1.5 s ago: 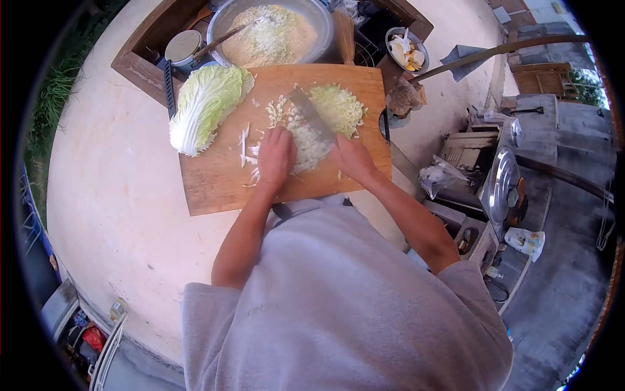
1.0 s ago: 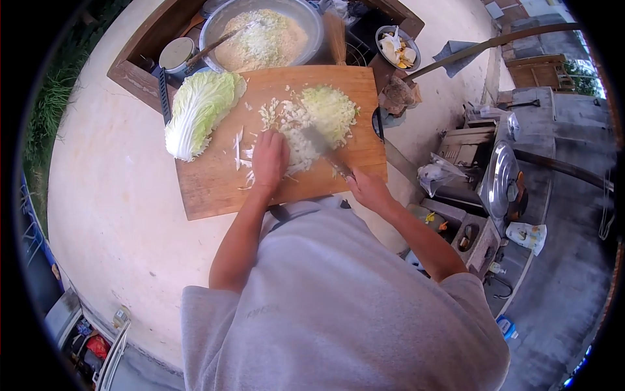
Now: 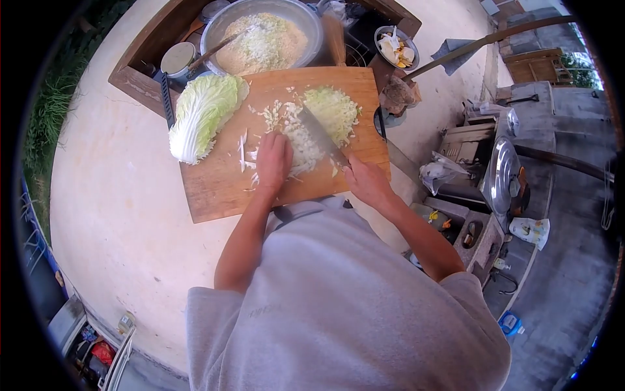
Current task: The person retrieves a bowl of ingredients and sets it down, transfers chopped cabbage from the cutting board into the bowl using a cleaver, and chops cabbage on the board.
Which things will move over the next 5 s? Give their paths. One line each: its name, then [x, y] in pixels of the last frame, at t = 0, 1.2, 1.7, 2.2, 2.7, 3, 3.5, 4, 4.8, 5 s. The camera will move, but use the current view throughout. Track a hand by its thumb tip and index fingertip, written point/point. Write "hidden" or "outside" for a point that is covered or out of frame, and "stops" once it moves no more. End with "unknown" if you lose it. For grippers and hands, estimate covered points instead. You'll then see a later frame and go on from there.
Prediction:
steel cleaver: [320, 134] [292, 129] [290, 130] [294, 147] [291, 142] [277, 131] [287, 145] [289, 146] [293, 117] [293, 121]
bunch of white cabbage strips: [299, 153] [285, 156] [287, 157] [290, 162] [290, 162] [288, 163] [289, 165] [288, 165] [284, 162] [284, 161]
left hand: [287, 142]/[286, 140] [270, 139]/[266, 134] [278, 137]/[277, 136] [279, 145]/[280, 138] [278, 145]/[275, 140] [278, 146]/[275, 140] [276, 149]/[272, 143] [275, 148]/[272, 144] [292, 176]/[276, 141] [290, 179]/[275, 144]
right hand: [346, 169]/[351, 166] [310, 161]/[316, 161] [310, 162]/[317, 160] [319, 174]/[322, 171] [317, 172]/[323, 169] [300, 163]/[306, 160] [307, 173]/[314, 171] [313, 175]/[320, 172] [314, 147]/[320, 146] [316, 150]/[320, 148]

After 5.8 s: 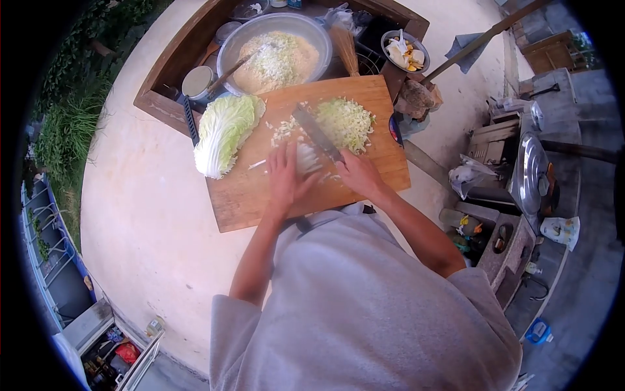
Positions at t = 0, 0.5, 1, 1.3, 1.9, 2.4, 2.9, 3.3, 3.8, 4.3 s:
steel cleaver: [316, 132] [308, 145] [302, 142] [302, 142] [301, 144] [296, 142] [295, 150] [299, 152] [297, 143] [295, 154]
left hand: [312, 168]/[294, 141] [292, 148]/[290, 147] [294, 151]/[290, 147] [294, 150]/[291, 145] [292, 152]/[289, 147] [294, 154]/[291, 150] [291, 153]/[288, 149] [290, 153]/[287, 149] [287, 153]/[284, 151] [286, 157]/[283, 153]
right hand: [340, 162]/[345, 161] [333, 174]/[339, 171] [323, 168]/[328, 166] [332, 170]/[336, 165] [328, 172]/[333, 167] [318, 170]/[321, 166] [321, 176]/[325, 172] [325, 177]/[330, 173] [318, 171]/[324, 168] [324, 181]/[328, 177]

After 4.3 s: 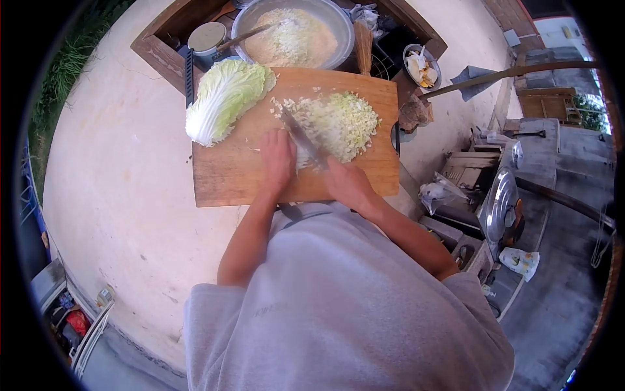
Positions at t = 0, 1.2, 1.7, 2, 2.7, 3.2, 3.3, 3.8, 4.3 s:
steel cleaver: [304, 138] [298, 133] [292, 130] [301, 144] [295, 143] [287, 130] [292, 140] [290, 132] [289, 148]
bunch of white cabbage strips: [300, 154] [299, 157] [300, 158] [300, 159] [298, 161] [295, 159] [296, 159] [294, 162] [290, 163]
left hand: [288, 139]/[287, 135] [286, 142]/[284, 138] [287, 143]/[284, 139] [287, 144]/[284, 139] [283, 144]/[280, 139] [282, 146]/[279, 142] [281, 145]/[278, 141] [280, 137]/[277, 139] [277, 151]/[277, 147]
right hand: [328, 173]/[333, 170] [322, 166]/[328, 163] [314, 158]/[319, 154] [328, 175]/[334, 171] [323, 174]/[329, 171] [310, 163]/[315, 158] [318, 170]/[323, 166] [309, 162]/[314, 158] [317, 180]/[321, 177]

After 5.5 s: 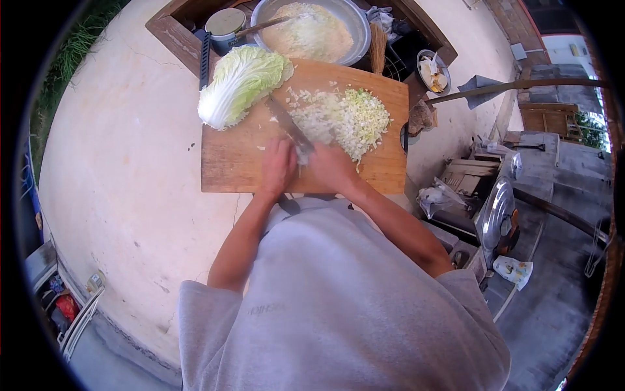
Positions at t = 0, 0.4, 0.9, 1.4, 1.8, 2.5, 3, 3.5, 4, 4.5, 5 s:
steel cleaver: [290, 125] [290, 135] [295, 145] [295, 135] [292, 131] [294, 146] [285, 150] [280, 148] [274, 153] [285, 145] [300, 135]
bunch of white cabbage strips: [300, 155] [300, 158] [298, 158] [292, 156] [292, 156] [294, 158] [294, 160] [290, 164] [288, 166] hidden hidden
left hand: [292, 149]/[291, 144] [291, 151]/[291, 146] [290, 155]/[290, 151] [270, 158]/[271, 147] [280, 153]/[280, 152] [289, 167]/[289, 163] [288, 165]/[287, 162] [284, 175]/[287, 169] [282, 178]/[286, 170] [283, 173]/[284, 168] [282, 157]/[284, 149]
right hand: [314, 156]/[319, 152] [314, 166]/[320, 162] [322, 173]/[328, 169] [323, 167]/[327, 164] [321, 161]/[326, 158] [327, 171]/[332, 168] [323, 173]/[327, 168] [316, 171]/[321, 166] [311, 172]/[316, 169] [321, 168]/[327, 164] [327, 163]/[333, 161]

